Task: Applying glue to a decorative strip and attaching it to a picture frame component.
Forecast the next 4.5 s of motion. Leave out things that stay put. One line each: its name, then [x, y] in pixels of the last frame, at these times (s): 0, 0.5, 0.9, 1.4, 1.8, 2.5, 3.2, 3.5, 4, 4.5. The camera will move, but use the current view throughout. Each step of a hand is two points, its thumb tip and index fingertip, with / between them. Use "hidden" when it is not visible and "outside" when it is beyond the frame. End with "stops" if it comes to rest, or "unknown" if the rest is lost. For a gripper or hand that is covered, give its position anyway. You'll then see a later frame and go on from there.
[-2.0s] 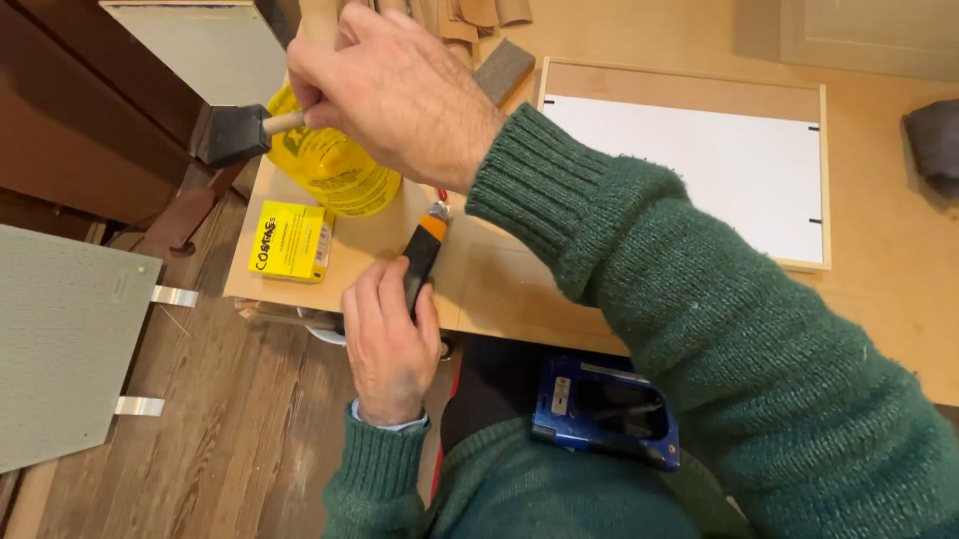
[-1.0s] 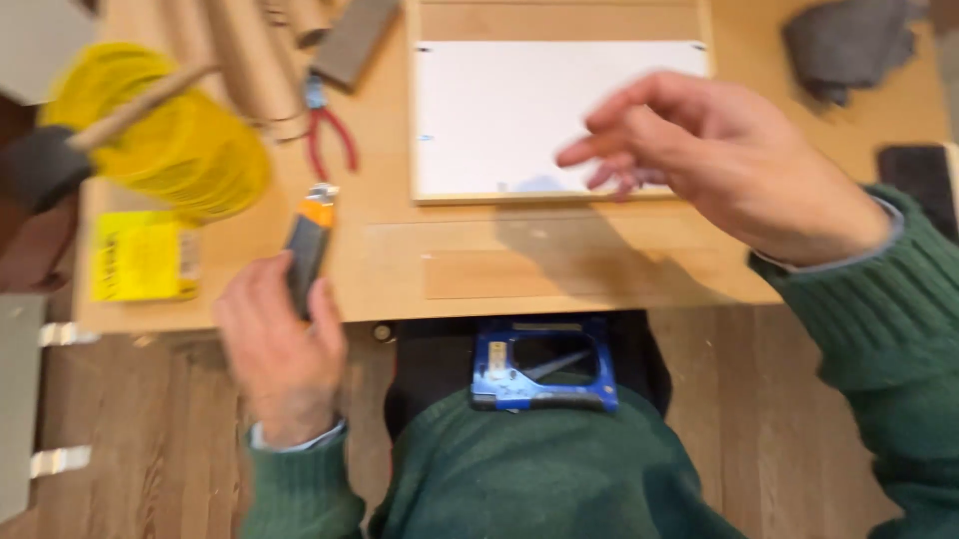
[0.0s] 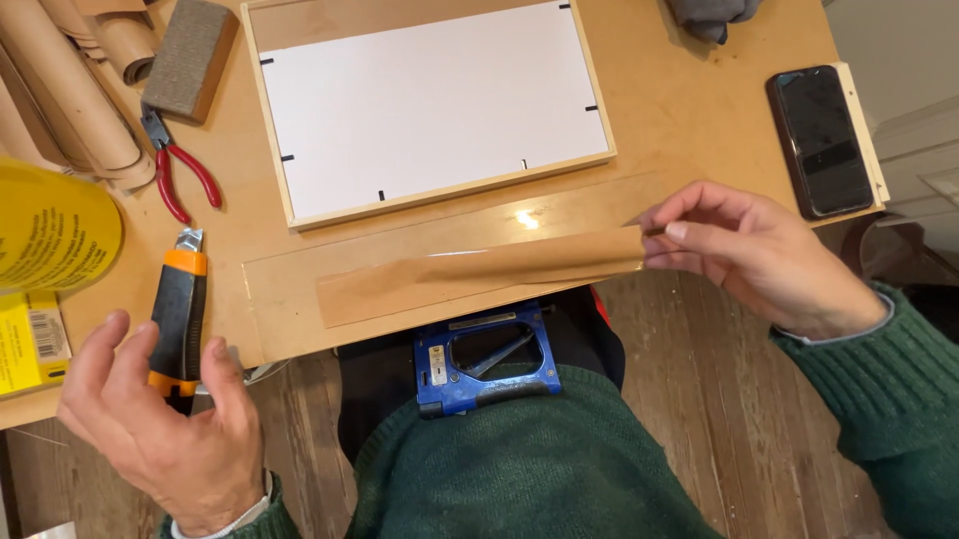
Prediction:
long brown paper strip: [482, 273] [472, 268] [433, 258] [428, 151] [433, 162] stops
left hand: [210, 351]/[158, 346] [237, 350]/[231, 332] [368, 357]/[296, 305] [237, 253]/[224, 249] [273, 205]/[251, 174] [279, 210]/[253, 173] [280, 214]/[247, 171] [321, 244]/[280, 211] [439, 284]/[345, 210] [439, 285]/[348, 213]
right hand: [678, 226]/[659, 221] [656, 240]/[641, 220] [607, 151]/[603, 125] [597, 55]/[593, 47] [586, 114]/[589, 116] [581, 122]/[594, 125] [581, 125]/[591, 120] [587, 125]/[595, 123] [591, 127]/[602, 126] [592, 124]/[603, 129]

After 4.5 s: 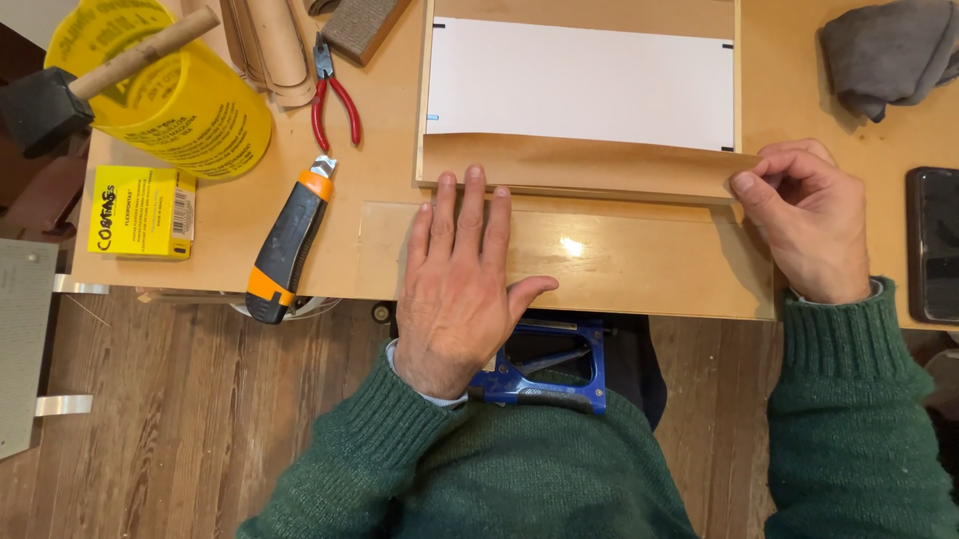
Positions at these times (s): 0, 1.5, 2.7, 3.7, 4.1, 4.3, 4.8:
long brown paper strip: [584, 166] [589, 165] [601, 168] [619, 170] [614, 167] [608, 174] [628, 197]
left hand: [555, 281]/[496, 187] [539, 275]/[477, 183] [660, 306]/[625, 205] [731, 323]/[714, 221] [595, 299]/[556, 197] [486, 281]/[426, 181] [418, 284]/[348, 206]
right hand: [739, 179]/[747, 187] [741, 181]/[750, 184] [728, 191]/[740, 189] [718, 198]/[755, 173] [721, 195]/[755, 180] [722, 196]/[753, 178] [871, 213]/[795, 205]

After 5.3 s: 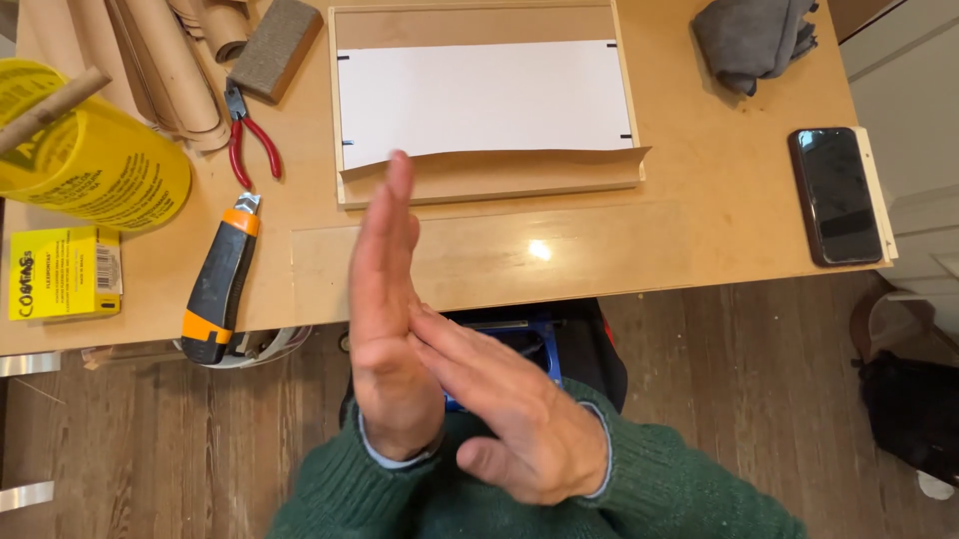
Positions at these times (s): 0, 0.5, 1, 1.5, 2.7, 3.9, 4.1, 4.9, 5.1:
long brown paper strip: [491, 172] [491, 172] [491, 172] [491, 172] [466, 188] [465, 182] [512, 181] [461, 179] [499, 172]
left hand: [366, 357]/[379, 186] [564, 487]/[559, 292] [523, 477]/[496, 275] [311, 141]/[301, 163] [328, 141]/[317, 179] [318, 135]/[310, 171] stops
right hand: [465, 459]/[420, 337] [618, 426]/[550, 215] [547, 486]/[481, 334] [577, 246]/[584, 237] [337, 211]/[356, 213] [563, 198]/[572, 186] [417, 207]/[421, 199] [561, 193]/[566, 176] [401, 194]/[404, 186]

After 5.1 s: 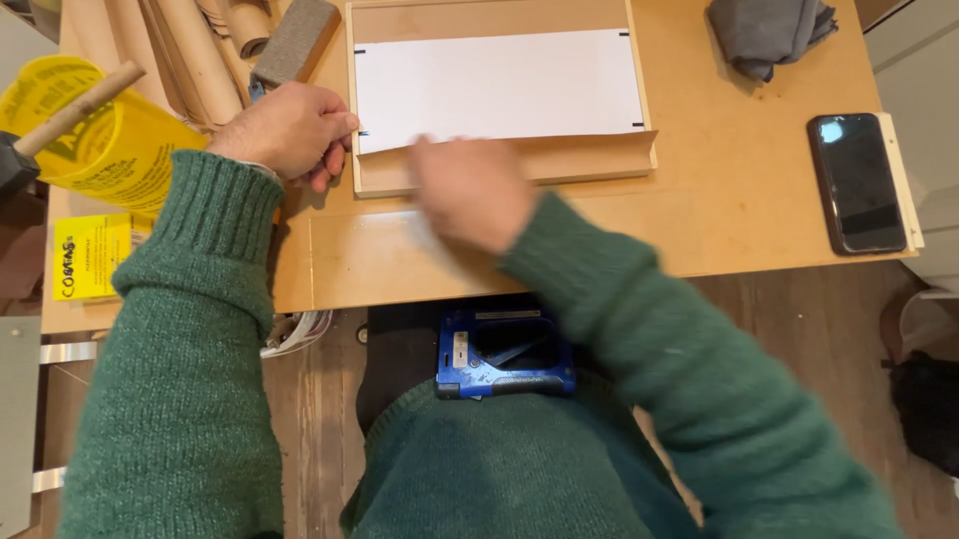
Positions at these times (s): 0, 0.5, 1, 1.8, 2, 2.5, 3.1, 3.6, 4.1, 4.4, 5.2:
long brown paper strip: [532, 157] [501, 158] stops
gray cloth: [769, 30] [769, 30] [769, 30] [769, 30] [744, 5] [596, 116] [379, 111] [453, 92] [707, 86] [682, 105] [624, 146]
left hand: [354, 118]/[342, 153] [348, 119]/[342, 152] [351, 116]/[342, 151] [345, 112]/[340, 149] [344, 112]/[335, 149] [339, 116]/[333, 152] [343, 119]/[333, 159] [343, 115]/[331, 154] [342, 108]/[331, 153] [343, 109]/[335, 152] [342, 114]/[328, 169]
right hand: [434, 180]/[436, 173] [492, 226]/[497, 174] [568, 208]/[613, 141] [670, 40]/outside [739, 36]/outside [601, 164]/[607, 130] [367, 165]/[370, 151] [445, 144]/[453, 153] [731, 86]/[714, 61] [688, 149]/[678, 124] [609, 185]/[613, 165]

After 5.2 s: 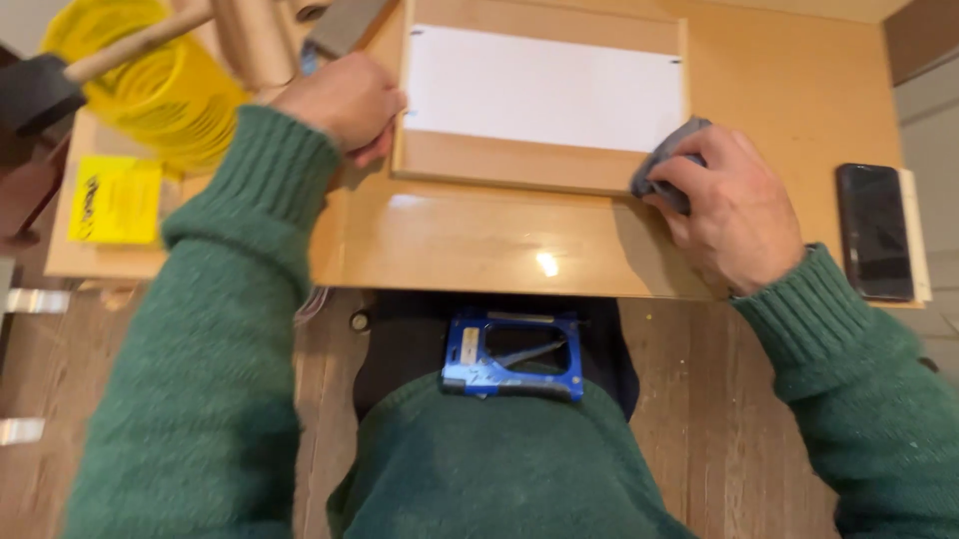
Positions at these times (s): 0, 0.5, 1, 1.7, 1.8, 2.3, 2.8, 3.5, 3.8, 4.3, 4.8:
long brown paper strip: [532, 162] [532, 162] [532, 162] [532, 162] [532, 162] [569, 165] [671, 23] [605, 53] [600, 52] [617, 104] [617, 104]
wooden picture frame with white backing: [544, 90] [544, 90] [544, 90] [544, 90] [556, 85] [571, 63] outside [535, 44] stops
gray cloth: [671, 165] [462, 101] [789, 126] [811, 126] stops
left hand: [401, 95]/[378, 148] [387, 104]/[384, 141] [398, 97]/[382, 134] outside outside outside unknown
right hand: [654, 200]/[661, 181] [406, 162]/[399, 150] [753, 159]/[790, 109] [574, 171]/[530, 192] [569, 164]/[527, 184] [558, 207]/[547, 192] [730, 24]/outside [607, 88]/[633, 76] [611, 96]/[635, 83] [651, 83]/[634, 71] [646, 89]/[630, 73]

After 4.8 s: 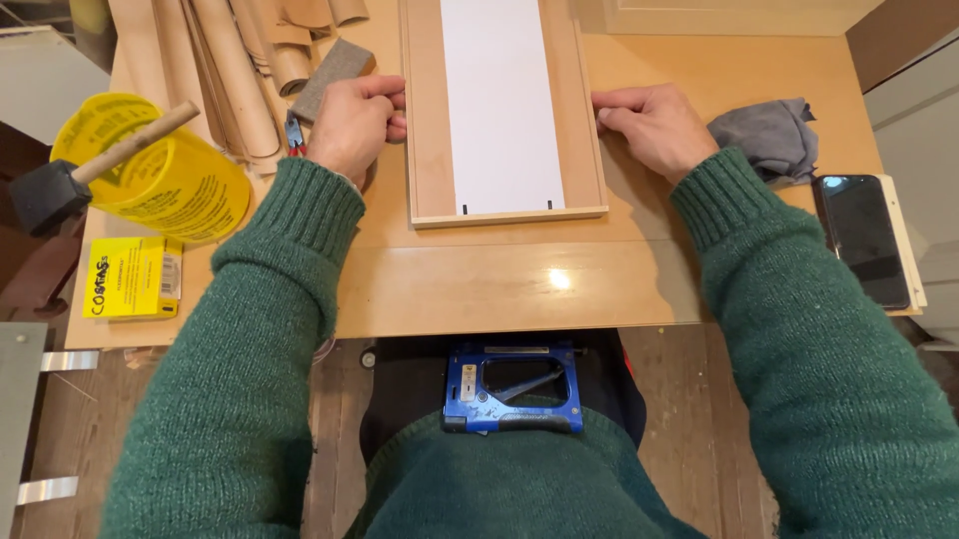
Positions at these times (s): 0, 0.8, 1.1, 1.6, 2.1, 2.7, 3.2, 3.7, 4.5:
wooden picture frame with white backing: [499, 87] [511, 123] stops
short brown paper strip: [348, 10] [348, 10] [348, 10] outside [397, 173] [501, 418] [525, 365] [508, 381] [541, 395]
left hand: [385, 105]/[407, 86] [471, 407]/[464, 419] [468, 377]/[464, 408] [462, 365]/[460, 397] [460, 364]/[458, 394] [432, 365]/[455, 338] [452, 375]/[465, 361] [452, 371]/[456, 333] [523, 354]/[512, 367]
right hand: [606, 114]/[591, 100] [581, 68]/[583, 65] [422, 38]/[429, 23] [348, 28]/outside unknown

